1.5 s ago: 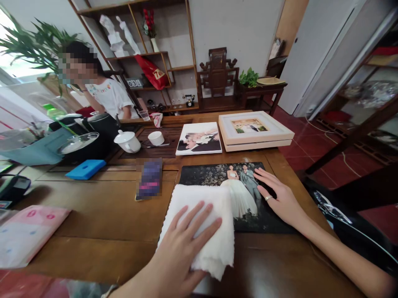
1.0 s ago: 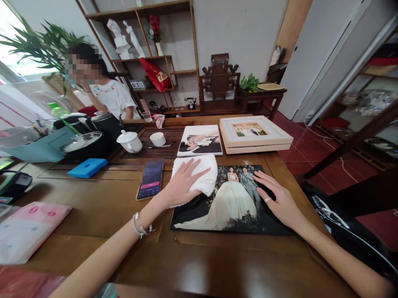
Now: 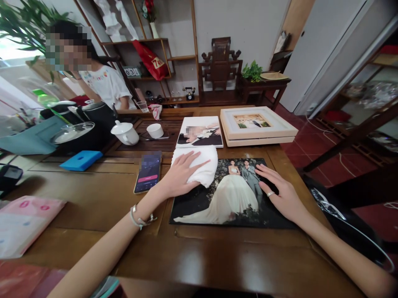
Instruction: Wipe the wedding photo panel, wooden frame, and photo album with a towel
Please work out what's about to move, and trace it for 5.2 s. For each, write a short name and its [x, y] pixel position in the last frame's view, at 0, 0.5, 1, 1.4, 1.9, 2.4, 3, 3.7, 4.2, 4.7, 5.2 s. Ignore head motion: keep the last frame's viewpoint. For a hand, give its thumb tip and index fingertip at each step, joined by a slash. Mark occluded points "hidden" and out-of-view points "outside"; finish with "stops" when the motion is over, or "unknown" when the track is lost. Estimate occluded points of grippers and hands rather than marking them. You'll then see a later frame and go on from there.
white towel: [194, 169] [205, 205] [196, 178] [209, 207] [203, 181] [210, 181] [232, 209] [242, 214] [234, 171] [254, 235] [231, 168]
left hand: [199, 181]/[209, 162] [202, 241]/[228, 208] [199, 196]/[213, 173] [202, 239]/[228, 204] [213, 203]/[222, 176] [217, 201]/[228, 175] [242, 245]/[257, 204] [257, 252]/[264, 204] [252, 193]/[251, 164] [284, 265]/[271, 218] [230, 187]/[251, 169]

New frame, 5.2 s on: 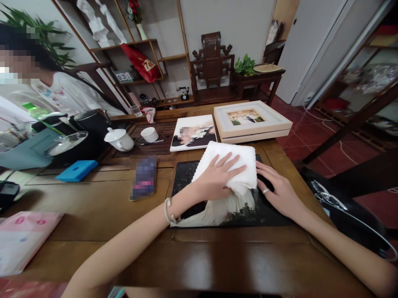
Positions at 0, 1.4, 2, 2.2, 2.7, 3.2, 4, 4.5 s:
white towel: [226, 167] [195, 192] [192, 176] [191, 175] [190, 203] [186, 171] [189, 171] [189, 212]
left hand: [225, 187]/[245, 167] [195, 220]/[216, 189] [199, 192]/[206, 165] [197, 192]/[207, 169] [189, 233]/[208, 199] [190, 187]/[199, 166] [196, 185]/[203, 163] [185, 242]/[207, 203]

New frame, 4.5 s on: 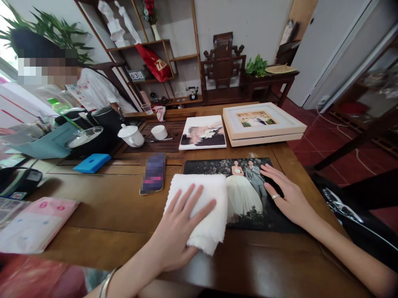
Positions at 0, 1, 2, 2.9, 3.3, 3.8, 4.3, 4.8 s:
white towel: [197, 210] [198, 199] [207, 185] [223, 186] [229, 187] [228, 182] [242, 197] [238, 178]
left hand: [191, 239]/[215, 203] [197, 227]/[217, 194] [214, 206]/[225, 179] [230, 210]/[239, 180] [243, 217]/[245, 181] [242, 207]/[244, 175] [260, 228]/[259, 186] [257, 204]/[253, 169]

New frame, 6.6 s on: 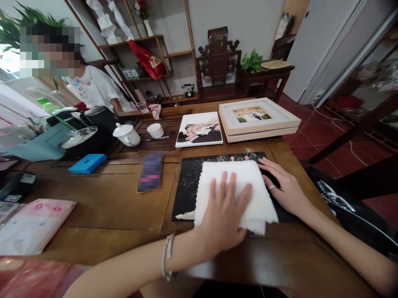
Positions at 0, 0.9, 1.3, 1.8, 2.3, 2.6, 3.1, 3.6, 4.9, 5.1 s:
white towel: [232, 195] [222, 182] [216, 188] [197, 172] [192, 207] [192, 203] [230, 176] [193, 169] [201, 237] [209, 212]
left hand: [244, 227]/[250, 186] [229, 207]/[239, 175] [224, 216]/[235, 181] [201, 190]/[214, 165] [185, 239]/[212, 198] [184, 232]/[210, 196] [240, 199]/[246, 168] [196, 184]/[207, 162] [197, 274]/[224, 221] [202, 245]/[228, 204]

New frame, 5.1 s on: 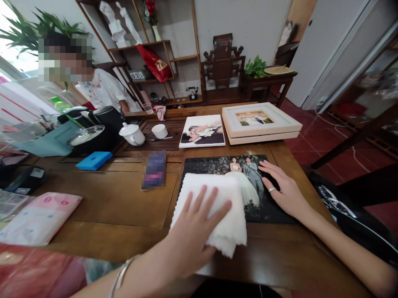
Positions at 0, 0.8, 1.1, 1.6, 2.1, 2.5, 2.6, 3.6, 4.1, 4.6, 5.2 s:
white towel: [210, 210] [223, 213] [217, 171] [236, 223] [224, 175] [246, 226] [247, 226] [237, 217] [229, 167] [226, 181] [237, 165]
left hand: [203, 242]/[230, 203] [206, 241]/[241, 217] [212, 189]/[234, 173] [226, 263]/[259, 233] [215, 196]/[240, 180] [220, 259]/[255, 248] [222, 256]/[256, 247] [197, 224]/[228, 236] [227, 185]/[241, 166] [213, 201]/[239, 184] [242, 185]/[255, 161]

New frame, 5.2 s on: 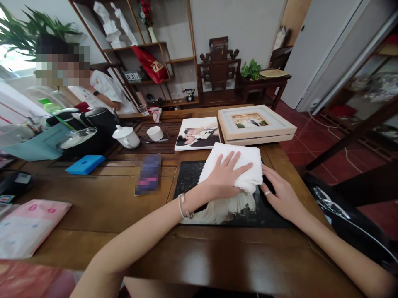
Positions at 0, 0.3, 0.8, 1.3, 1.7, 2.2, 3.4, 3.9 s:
white towel: [233, 168] [221, 186] [214, 191] [200, 214] [198, 189] [211, 196] [243, 214] [236, 168]
left hand: [238, 189]/[251, 164] [227, 217]/[241, 184] [227, 218]/[229, 181] [212, 245]/[220, 200] [203, 213]/[215, 181] [223, 225]/[232, 188] [261, 247]/[262, 200] [238, 188]/[254, 165]

